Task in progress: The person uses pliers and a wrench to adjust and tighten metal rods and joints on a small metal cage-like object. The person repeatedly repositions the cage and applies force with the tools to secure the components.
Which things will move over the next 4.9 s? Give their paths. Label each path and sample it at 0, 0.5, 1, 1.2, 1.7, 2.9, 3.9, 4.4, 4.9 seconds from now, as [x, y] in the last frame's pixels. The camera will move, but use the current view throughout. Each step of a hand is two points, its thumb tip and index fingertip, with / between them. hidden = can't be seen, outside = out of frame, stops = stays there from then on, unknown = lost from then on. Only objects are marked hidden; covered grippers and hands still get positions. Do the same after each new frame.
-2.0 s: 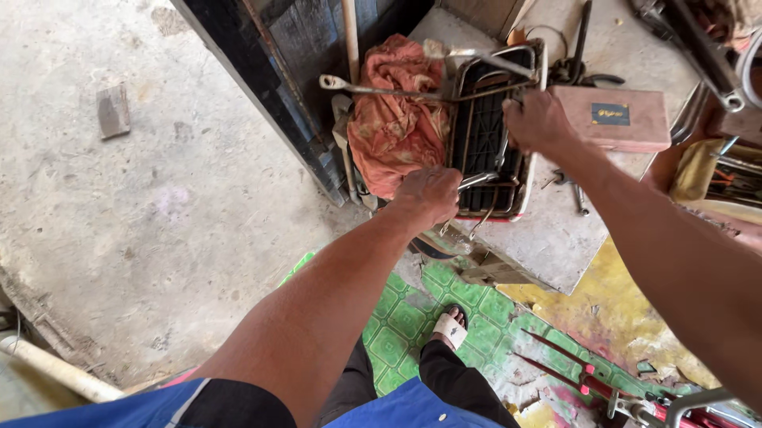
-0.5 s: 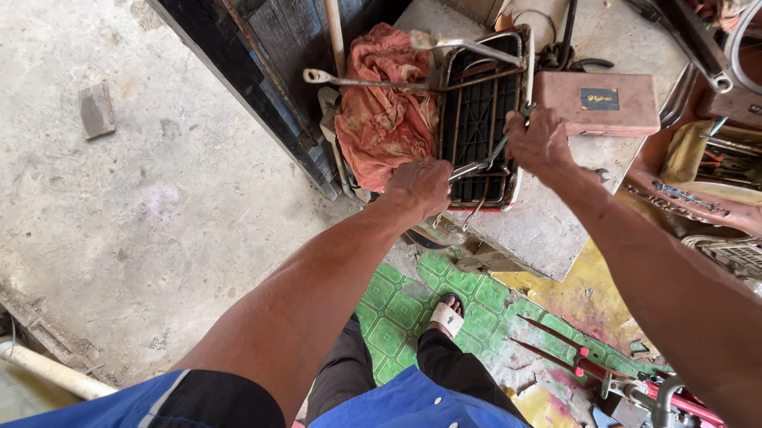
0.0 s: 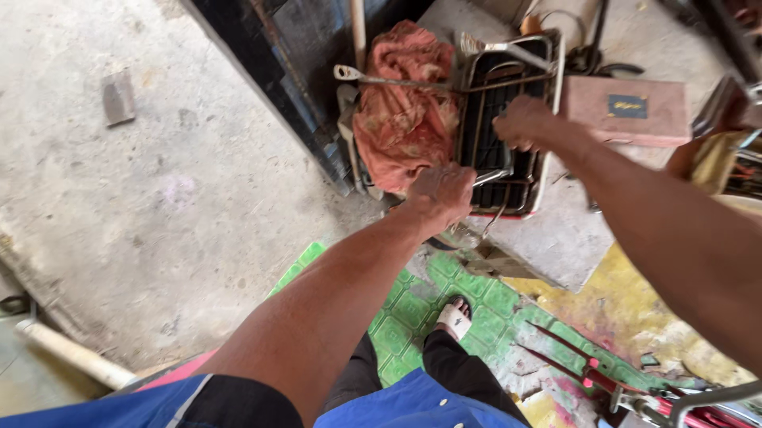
metal bicycle rear rack with long stays: [506, 126] [504, 124] [504, 123] [504, 123] [501, 123] [520, 119] [522, 134] stops
open-ended steel wrench: [508, 149] [535, 128] [541, 152] [551, 145] [591, 172] hidden hidden hidden hidden
locking pliers with black and orange handle: [476, 181] [475, 178] [475, 177] [475, 175] [463, 179] [545, 210] [561, 233] [557, 221] [550, 210]
left hand: [457, 202]/[460, 187] [455, 191]/[453, 186] [451, 195]/[449, 186] [452, 198]/[449, 185] [440, 204]/[442, 180] [562, 179]/[543, 193] [559, 192]/[552, 221] [549, 204]/[542, 206] [540, 205]/[520, 204]
right hand: [492, 127]/[508, 146] [547, 99]/[539, 126] [556, 130]/[544, 150] [570, 124]/[551, 143] [603, 161]/[598, 169] [572, 205]/[567, 194] [647, 204]/[573, 228] [633, 182]/[568, 218] [642, 178]/[581, 208]

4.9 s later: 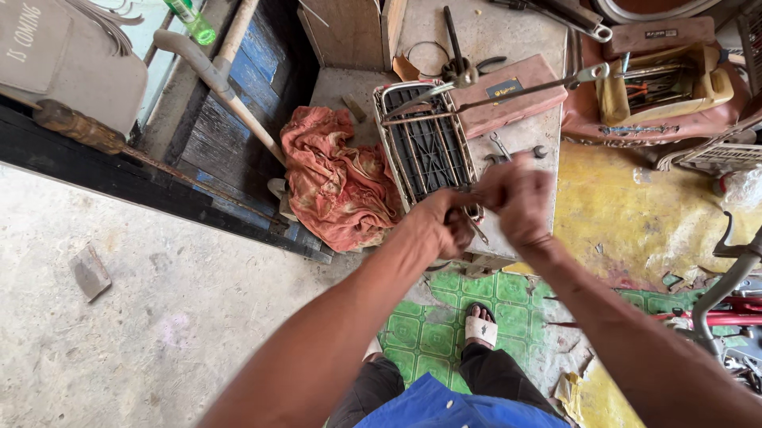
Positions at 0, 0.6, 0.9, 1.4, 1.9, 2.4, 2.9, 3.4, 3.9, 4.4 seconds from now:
metal bicycle rear rack with long stays: [426, 151] [428, 154] [430, 155] [430, 149] [428, 156] [437, 167] [439, 173] [436, 180] [419, 101] [412, 105]
open-ended steel wrench: hidden hidden hidden [494, 198] [494, 198] [494, 198] [511, 193] [527, 188] [543, 183] [566, 54]
locking pliers with black and orange handle: [469, 212] [509, 196] [525, 177] [546, 94] [492, 91] [508, 94] stops
left hand: [477, 203]/[458, 210] [496, 231]/[471, 239] [529, 223]/[500, 235] [481, 159]/[458, 187] [445, 146]/[424, 174] [412, 165]/[371, 147] [394, 113]/[365, 114] [398, 112]/[375, 123] [396, 51]/[369, 51] [393, 65]/[362, 42]
right hand: [523, 153]/[498, 195] [525, 170]/[518, 175] [532, 188]/[546, 213] [545, 107]/[550, 115] [490, 90]/[494, 88] [498, 198]/[500, 181] [504, 205]/[506, 198] [510, 214]/[510, 207] [551, 199]/[553, 204] [550, 83]/[543, 70]

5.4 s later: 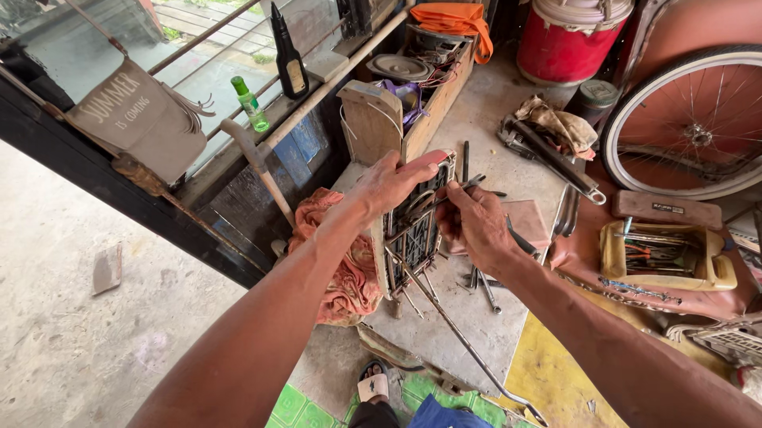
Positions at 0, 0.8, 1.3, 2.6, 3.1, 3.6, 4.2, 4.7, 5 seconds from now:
metal bicycle rear rack with long stays: [416, 232] [424, 232] [424, 233] [438, 233] [441, 236] [434, 239] [422, 242] [425, 238] [422, 233]
open-ended steel wrench: [450, 195] [457, 180] [455, 192] [488, 255] [504, 206] [489, 208] [485, 213] [492, 200] [468, 211]
left hand: [435, 167]/[408, 176] [449, 164]/[438, 191] [454, 166]/[436, 196] [485, 173]/[478, 176] [491, 171]/[456, 191] [486, 175]/[444, 179] [466, 192]/[430, 181] [463, 185]/[447, 178] [458, 178]/[433, 176]
right hand: [452, 185]/[441, 202] [453, 182]/[444, 201] [457, 187]/[445, 203] [460, 252]/[460, 252] [489, 208]/[482, 218] [477, 211]/[480, 219] [491, 216]/[483, 216] [514, 177]/[498, 196] [492, 194]/[473, 210]

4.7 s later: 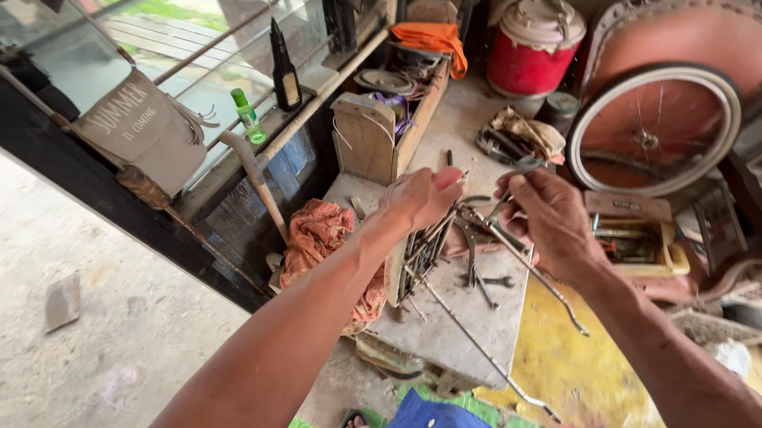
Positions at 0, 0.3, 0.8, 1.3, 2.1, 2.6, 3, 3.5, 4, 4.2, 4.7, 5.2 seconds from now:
open-ended steel wrench: [508, 193] [492, 205] [469, 203] [476, 204] [489, 207] [486, 215] [470, 235] [487, 222] [481, 222] [482, 219] [479, 227] [470, 236]
left hand: [461, 187]/[443, 182] [455, 181]/[428, 182] [455, 167]/[448, 181] [463, 169]/[434, 185] [480, 179]/[452, 184] [488, 178]/[450, 183] [485, 179]/[445, 183] [488, 183]/[448, 184] [489, 182]/[451, 183] [491, 182]/[453, 186] stops
right hand: [513, 176]/[498, 194] [494, 193]/[476, 209] [469, 191]/[458, 203] [411, 258]/[407, 257] [494, 193]/[484, 210] [487, 200]/[482, 209] [474, 228]/[470, 222] [485, 211]/[480, 217] [485, 212]/[479, 217] [482, 210]/[475, 216] [494, 218]/[487, 219] [480, 227]/[477, 223]

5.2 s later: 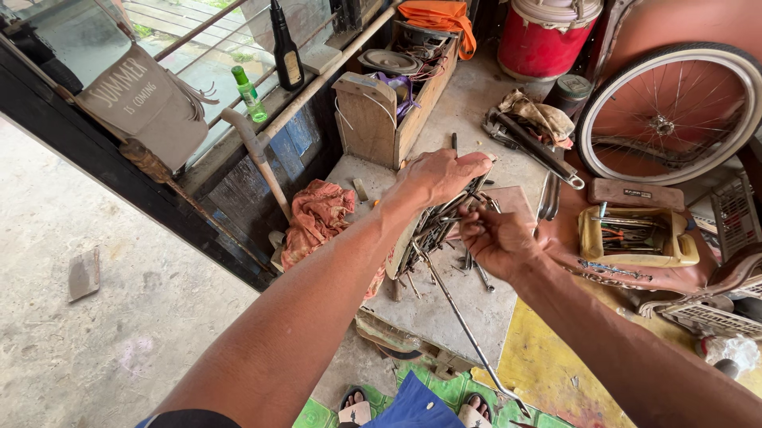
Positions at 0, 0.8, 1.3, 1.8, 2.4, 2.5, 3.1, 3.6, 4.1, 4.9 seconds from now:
open-ended steel wrench: [467, 218] [457, 214] [523, 188] [517, 177] [516, 183] [511, 185] [472, 251] [530, 182] [512, 177] [524, 166]
right hand: [477, 209]/[475, 204] [452, 211]/[447, 212] [527, 174]/[511, 195] [518, 167]/[509, 179] [511, 174]/[502, 180] [507, 182]/[502, 185] [481, 245]/[460, 240] [541, 164]/[526, 176] [519, 162]/[509, 167] [536, 151]/[523, 161]

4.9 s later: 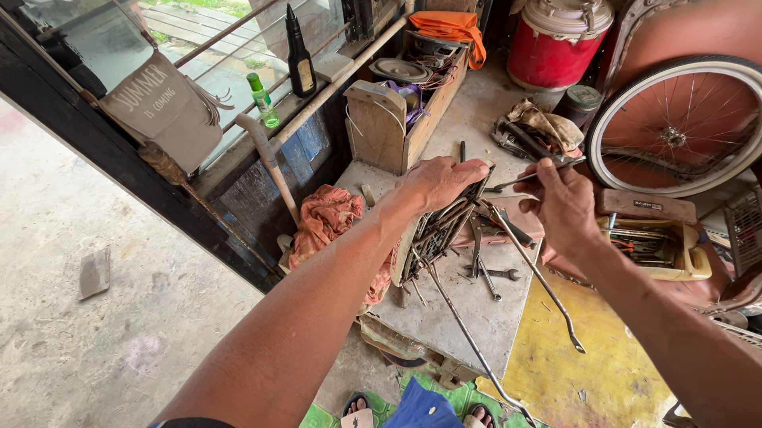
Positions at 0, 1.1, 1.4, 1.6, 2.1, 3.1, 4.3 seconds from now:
metal bicycle rear rack with long stays: [437, 226] [426, 224] [424, 224] stops
open-ended steel wrench: [533, 176] [496, 175] [485, 177] [488, 177] [496, 177] [461, 182] [466, 197]
left hand: [488, 171]/[455, 178] [466, 170]/[452, 172] [460, 170]/[438, 176] [457, 164]/[437, 171] [459, 169]/[435, 177] [456, 164]/[434, 174] [423, 209]/[422, 175]
right hand: [546, 161]/[532, 170] [491, 169]/[482, 179] [489, 183]/[471, 188] [443, 224]/[445, 222] [498, 166]/[489, 175] [462, 194]/[465, 196] [456, 197]/[452, 206]

